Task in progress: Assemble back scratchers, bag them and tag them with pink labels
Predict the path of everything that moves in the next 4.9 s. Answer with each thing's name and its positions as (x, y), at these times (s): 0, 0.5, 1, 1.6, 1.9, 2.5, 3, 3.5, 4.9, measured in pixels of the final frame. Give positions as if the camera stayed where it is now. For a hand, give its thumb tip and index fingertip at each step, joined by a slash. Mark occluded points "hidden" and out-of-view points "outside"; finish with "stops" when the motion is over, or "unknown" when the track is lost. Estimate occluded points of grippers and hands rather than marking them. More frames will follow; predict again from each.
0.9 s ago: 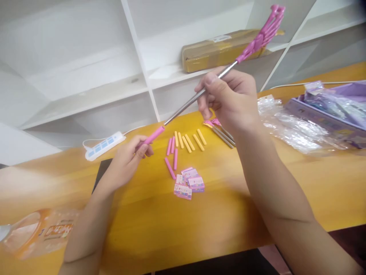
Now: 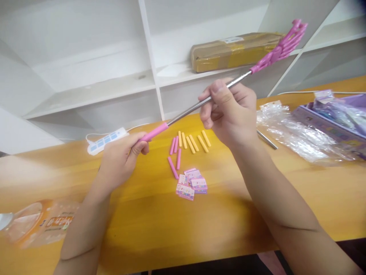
pink tubular handle grip: (153, 134) (158, 136) (154, 135) (153, 135) (154, 137) (158, 141) (156, 141) (143, 134) (87, 129)
telescopic metal back scratcher with pink claw: (240, 78) (209, 104) (200, 105) (191, 111) (191, 110) (190, 116) (186, 121) (171, 115) (205, 99)
left hand: (145, 141)/(148, 149) (150, 142)/(153, 149) (147, 141)/(151, 151) (145, 140)/(148, 151) (148, 143)/(149, 153) (154, 148)/(163, 139) (153, 147)/(161, 140) (138, 134)/(143, 146) (89, 132)/(93, 126)
right hand: (214, 78)/(203, 100) (192, 105)/(175, 126) (214, 85)/(190, 108) (205, 88)/(181, 110) (213, 82)/(193, 100) (209, 90)/(185, 110) (203, 98)/(183, 118) (193, 98)/(184, 91) (279, 68)/(291, 70)

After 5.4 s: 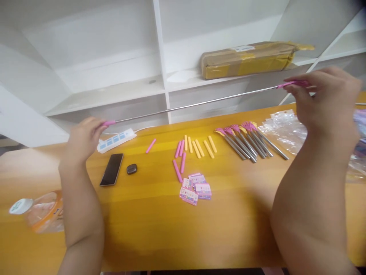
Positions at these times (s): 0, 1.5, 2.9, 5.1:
pink tubular handle grip: (106, 124) (153, 135) (113, 124) (87, 123)
telescopic metal back scratcher with pink claw: (206, 102) (177, 127) (194, 107) (181, 100)
left hand: (108, 125)/(114, 123) (153, 139)/(157, 138) (115, 124)/(117, 124) (92, 120)/(95, 119)
right hand: (284, 89)/(282, 80) (188, 123)/(182, 126) (264, 91)/(258, 96) (267, 90)/(277, 65)

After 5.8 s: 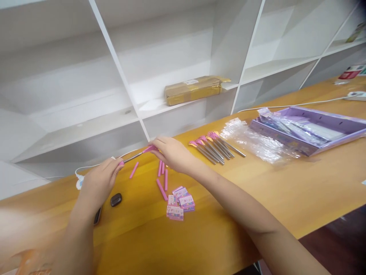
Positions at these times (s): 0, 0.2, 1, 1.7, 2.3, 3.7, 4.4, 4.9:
pink tubular handle grip: (120, 164) (122, 166) (125, 164) (87, 157) (91, 156) (146, 169) (152, 167) hidden
telescopic metal back scratcher with pink claw: (138, 155) (143, 156) (151, 153) (172, 128) (177, 123) (159, 161) (157, 153) hidden
clear plastic sleeve bag: hidden hidden hidden hidden hidden hidden (265, 137) (193, 142)
left hand: (120, 166)/(122, 164) (124, 168)/(124, 167) (126, 165)/(128, 165) (90, 157)/(92, 156) (93, 155)/(95, 156) (151, 166)/(151, 170) (154, 164)/(154, 161) unknown
right hand: (150, 151)/(148, 149) (153, 153)/(154, 154) (162, 149)/(163, 151) (232, 110)/(228, 107) (248, 98)/(246, 92) (186, 152)/(182, 143) (268, 137)/(266, 137) (188, 164)/(181, 157)

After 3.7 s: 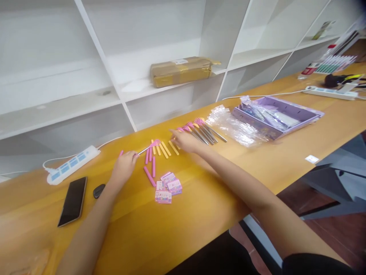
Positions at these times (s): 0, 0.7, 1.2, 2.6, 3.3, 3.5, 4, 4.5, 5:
pink tubular handle grip: (132, 158) (139, 156) hidden hidden hidden hidden hidden (177, 163) (166, 163)
telescopic metal back scratcher with pink claw: (146, 149) (144, 141) hidden (167, 160) (168, 160) (168, 158) (169, 158) (161, 164) (141, 165)
clear plastic sleeve bag: hidden (243, 124) (182, 129) (120, 160) (124, 156) (123, 158) (125, 159) (136, 161) (133, 163)
left hand: (137, 155)/(138, 159) (140, 153)/(140, 150) unknown
right hand: (173, 139)/(169, 131) (246, 125)/(244, 125) (177, 151)/(170, 144) (175, 161)/(171, 162) (174, 162)/(170, 160) (176, 159)/(172, 157) (176, 159)/(173, 159) (171, 167)/(167, 166) (172, 164)/(170, 167)

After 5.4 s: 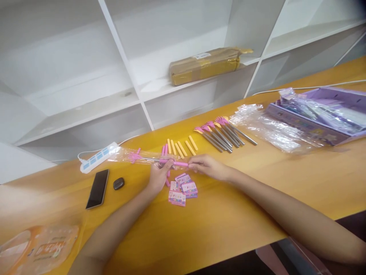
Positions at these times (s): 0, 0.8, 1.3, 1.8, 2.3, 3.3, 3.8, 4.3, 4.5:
pink tubular handle grip: (180, 164) (175, 166) (175, 165) (182, 169) (184, 172) (184, 171) (182, 171) (180, 174) (177, 204)
telescopic metal back scratcher with pink claw: (152, 160) (154, 154) (156, 152) (160, 155) (162, 155) (163, 155) (163, 155) (164, 152) (164, 175)
clear plastic sleeve bag: (146, 158) (157, 155) (159, 154) (161, 156) (164, 156) (165, 157) (166, 157) (166, 157) (166, 177)
left hand: (172, 160)/(173, 162) (177, 161)/(176, 162) (184, 168)/(183, 168) (191, 176)/(185, 168) (192, 177)/(186, 175) (188, 177)/(185, 172) (190, 179)/(186, 172) (175, 162)/(174, 161) (156, 147)/(155, 146)
right hand: (187, 167)/(188, 172) (189, 172)/(186, 172) (186, 172)/(186, 172) (186, 168)/(184, 164) (186, 170)/(195, 175) (187, 167)/(194, 176) (186, 174)/(190, 180) (187, 185)/(191, 191) (186, 225)/(189, 223)

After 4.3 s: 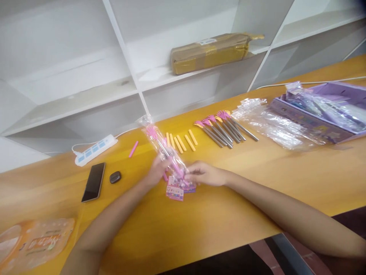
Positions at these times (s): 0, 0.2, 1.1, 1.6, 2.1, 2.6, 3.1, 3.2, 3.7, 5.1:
pink tubular handle grip: (178, 170) (174, 199) (188, 237) (189, 236) (190, 246) (193, 253) (195, 256) (195, 256) (196, 254) (197, 251)
telescopic metal back scratcher with pink claw: (162, 147) (161, 170) (183, 197) (184, 196) (185, 204) (188, 209) (189, 211) (189, 211) (189, 209) (190, 206)
clear plastic sleeve bag: (164, 151) (163, 173) (186, 209) (187, 209) (188, 216) (190, 218) (191, 220) (191, 221) (191, 218) (192, 216)
pink paper label: hidden hidden (187, 169) (188, 163) (185, 158) (188, 152) (192, 151) (192, 152) (186, 153) (183, 166)
left hand: (173, 157)/(172, 155) (154, 141)/(153, 139) (179, 163)/(176, 156) (179, 159)/(177, 158) (177, 157)/(171, 155) (178, 163)/(175, 160) (180, 164)/(187, 170) (180, 163)/(187, 166) (175, 157)/(184, 158) (173, 154)/(184, 154)
right hand: (185, 181)/(189, 187) (183, 221)/(186, 218) (188, 175)/(194, 171) (192, 164)/(192, 164) (190, 162)/(195, 161) (192, 157)/(197, 155) (194, 157)/(200, 156) (194, 159)/(199, 158) (191, 159)/(191, 150) (191, 162)/(185, 161)

